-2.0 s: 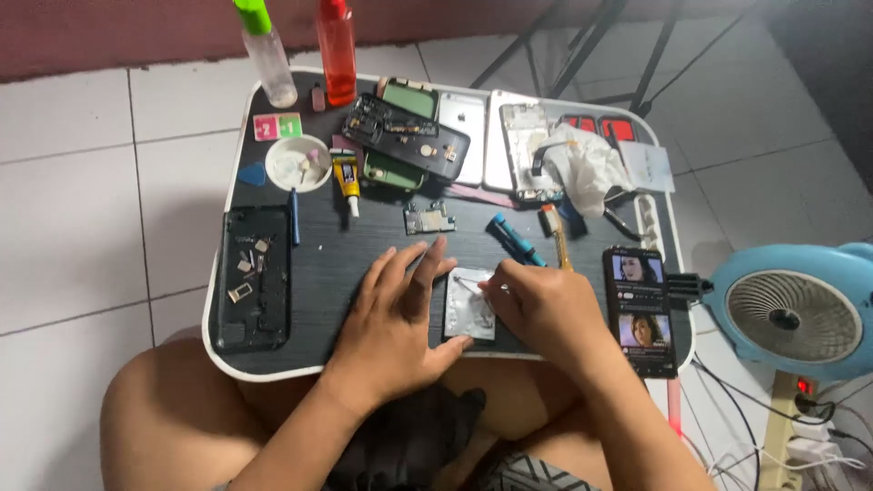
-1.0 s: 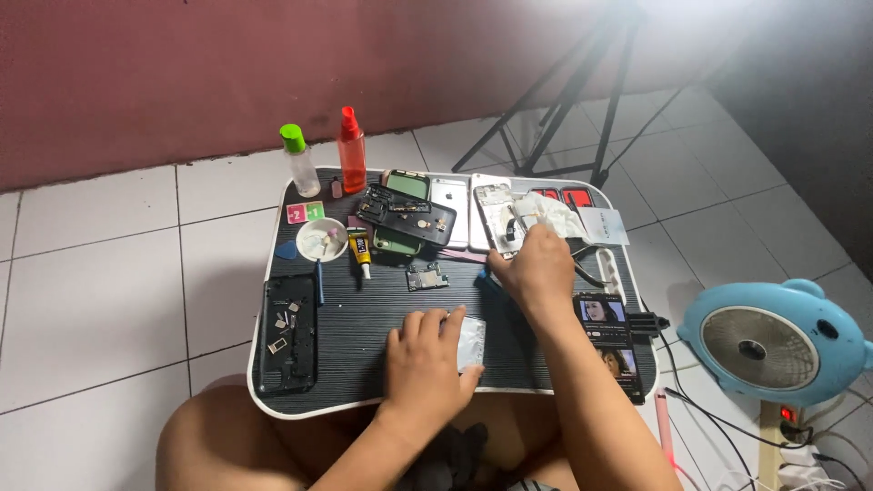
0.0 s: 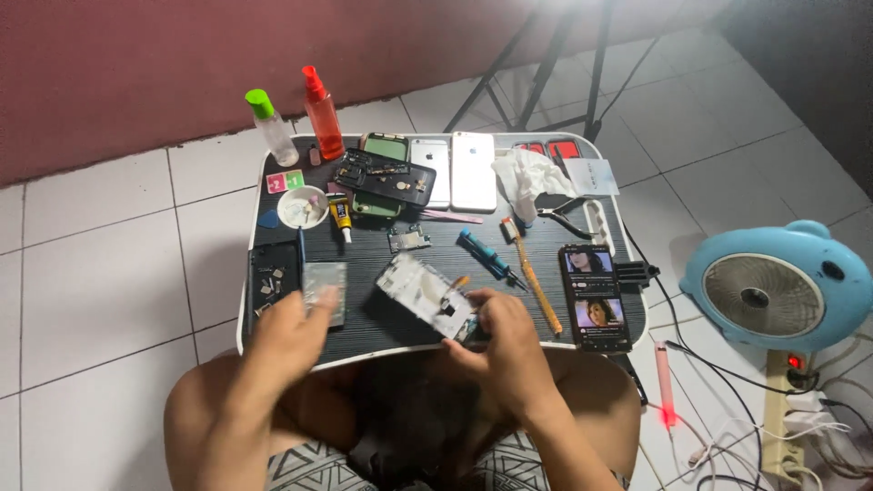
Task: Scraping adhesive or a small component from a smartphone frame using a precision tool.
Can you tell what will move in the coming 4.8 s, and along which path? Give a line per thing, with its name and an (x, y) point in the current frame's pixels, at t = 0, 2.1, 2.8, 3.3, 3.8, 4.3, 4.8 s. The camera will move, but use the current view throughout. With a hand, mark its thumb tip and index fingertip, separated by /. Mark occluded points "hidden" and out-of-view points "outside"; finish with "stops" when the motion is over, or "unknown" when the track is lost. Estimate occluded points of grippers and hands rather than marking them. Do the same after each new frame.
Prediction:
silver phone battery: (325, 289) (470, 189) stops
smartphone frame with orange flex cable: (430, 297) (402, 291) (387, 284) (381, 286) (393, 288) stops
thin metal precision scraper: hidden (506, 339) (447, 327) (434, 329) (436, 330) (418, 312) (479, 272)
left hand: (331, 289)/(323, 316) (407, 276)/(410, 261) (399, 312)/(396, 244) (401, 314)/(390, 241) (404, 317)/(402, 270) (404, 313)/(407, 277) (402, 312)/(409, 284)
right hand: (449, 343)/(487, 333) (500, 338)/(487, 330) (431, 319)/(432, 321) (422, 322)/(426, 326) (426, 325)/(428, 331) (425, 324)/(423, 326) (485, 283)/(494, 281)

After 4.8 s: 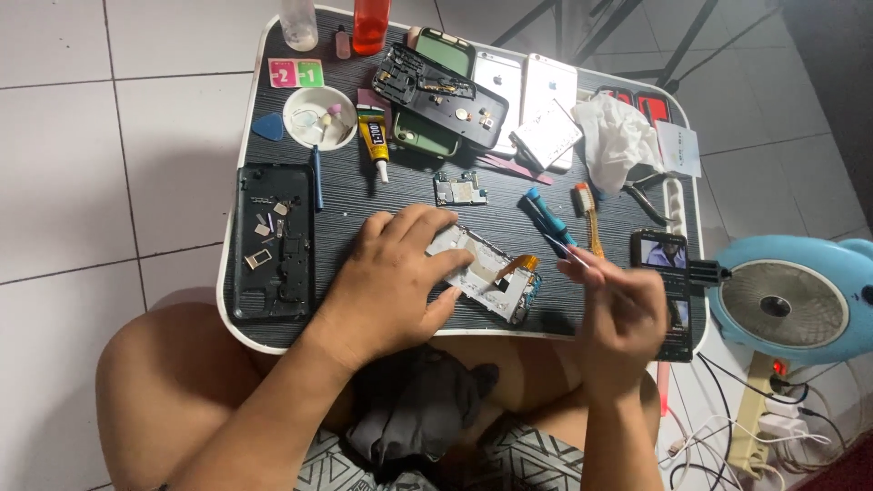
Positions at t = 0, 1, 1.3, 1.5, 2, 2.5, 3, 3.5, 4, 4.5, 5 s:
thin metal precision scraper: (578, 262) (543, 258) stops
right hand: (588, 279)/(597, 277) (524, 256)/(539, 265) (524, 252)/(536, 262) (525, 248)/(538, 260) (523, 252)/(536, 263) (521, 254)/(538, 264) (524, 251)/(539, 264) (524, 250)/(541, 262) (523, 249)/(539, 262) (527, 249)/(542, 261) (531, 247)/(545, 258)

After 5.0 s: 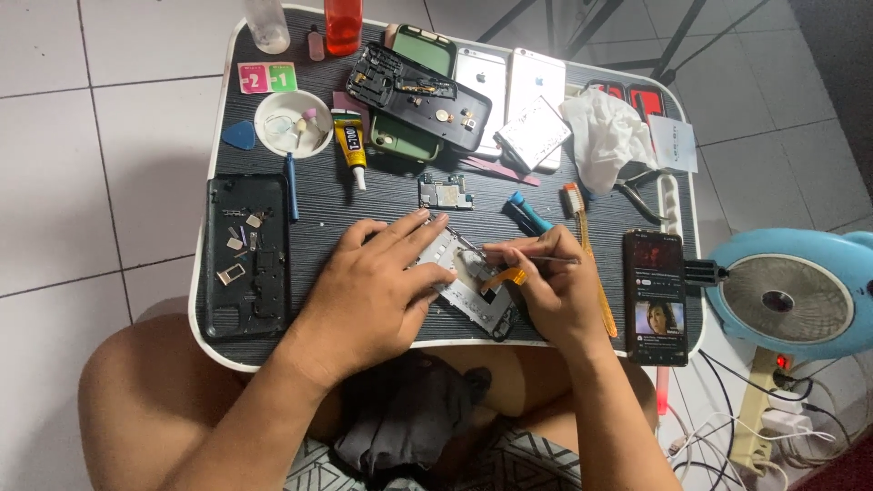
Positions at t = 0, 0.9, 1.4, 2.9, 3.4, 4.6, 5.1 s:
smartphone frame with orange flex cable: (464, 277) (418, 327) (449, 300) (462, 277) stops
thin metal precision scraper: (528, 258) (558, 322) (569, 346) (528, 355) stops
left hand: (433, 293)/(451, 279) (407, 389)/(374, 334) (496, 371)/(416, 347) (462, 315)/(430, 259) stops
right hand: (512, 251)/(526, 262) (561, 338)/(549, 319) (527, 394)/(551, 313) (507, 340)/(528, 365) (505, 336)/(522, 360) stops

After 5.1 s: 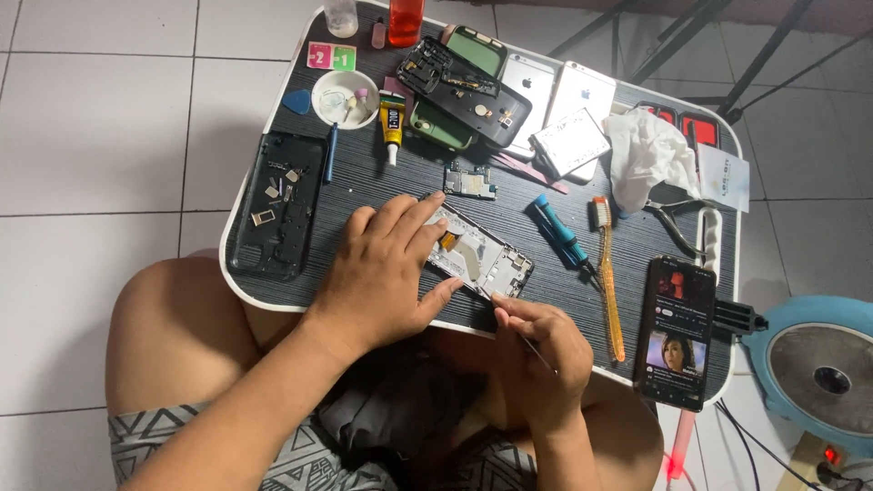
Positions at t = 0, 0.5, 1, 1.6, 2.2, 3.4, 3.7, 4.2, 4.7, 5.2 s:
smartphone frame with orange flex cable: (469, 254) (468, 252) (469, 250) (470, 252) (469, 254) (474, 250) (487, 243) (497, 246) stops
thin metal precision scraper: (520, 333) (516, 328) (517, 326) (521, 329) (517, 333) (547, 326) (554, 306) (556, 313) (552, 309) (549, 306)
left hand: (457, 285)/(443, 228) (458, 283)/(443, 225) (457, 282)/(443, 220) (458, 283)/(445, 192) (457, 287)/(441, 195) (468, 284)/(444, 178) (481, 284)/(466, 186) (481, 285)/(481, 181) (491, 282)/(487, 171) (490, 282)/(487, 170)
right hand: (500, 314)/(516, 337) (499, 309)/(512, 334) (500, 308)/(499, 319) (500, 310)/(514, 294) (498, 312)/(512, 290) (516, 309)/(545, 268) (526, 296)/(544, 256) (533, 301)/(542, 270) (535, 296)/(537, 291) (535, 297)/(532, 293)

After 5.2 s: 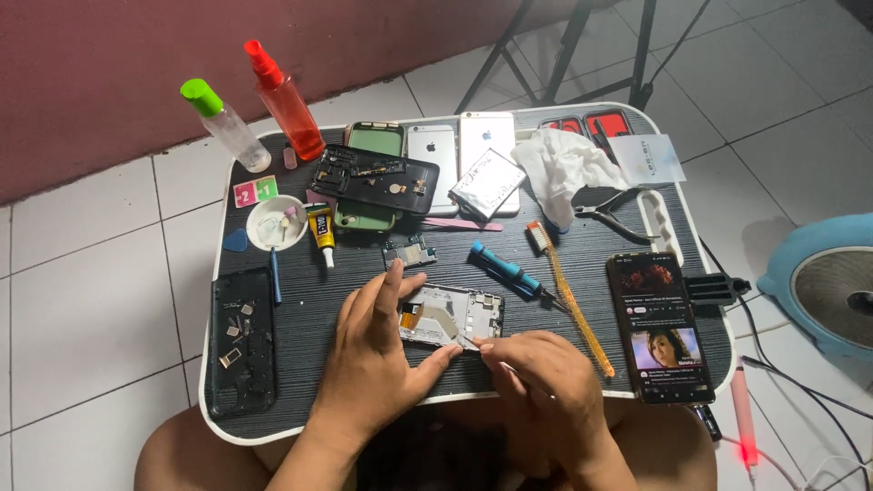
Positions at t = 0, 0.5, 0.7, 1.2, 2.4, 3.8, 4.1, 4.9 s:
left hand: (454, 350)/(393, 264) (455, 350)/(392, 265) (454, 352)/(393, 266) (454, 352)/(393, 266) (445, 350)/(387, 269) (403, 317)/(393, 264) (402, 316)/(386, 258) (395, 314)/(390, 257)

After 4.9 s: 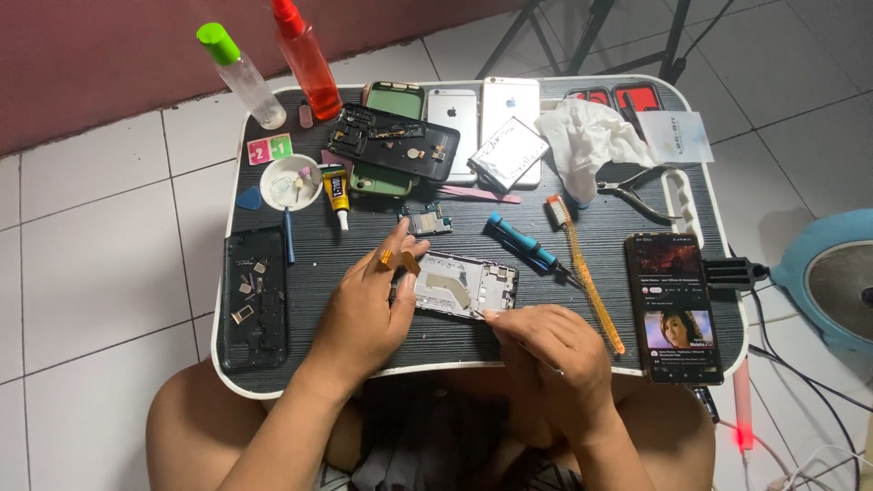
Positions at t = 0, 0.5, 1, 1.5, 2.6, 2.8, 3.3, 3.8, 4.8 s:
left hand: (409, 280)/(407, 222) (410, 280)/(418, 237) (409, 281)/(418, 238) (408, 282)/(417, 237) (409, 280)/(408, 224) stops

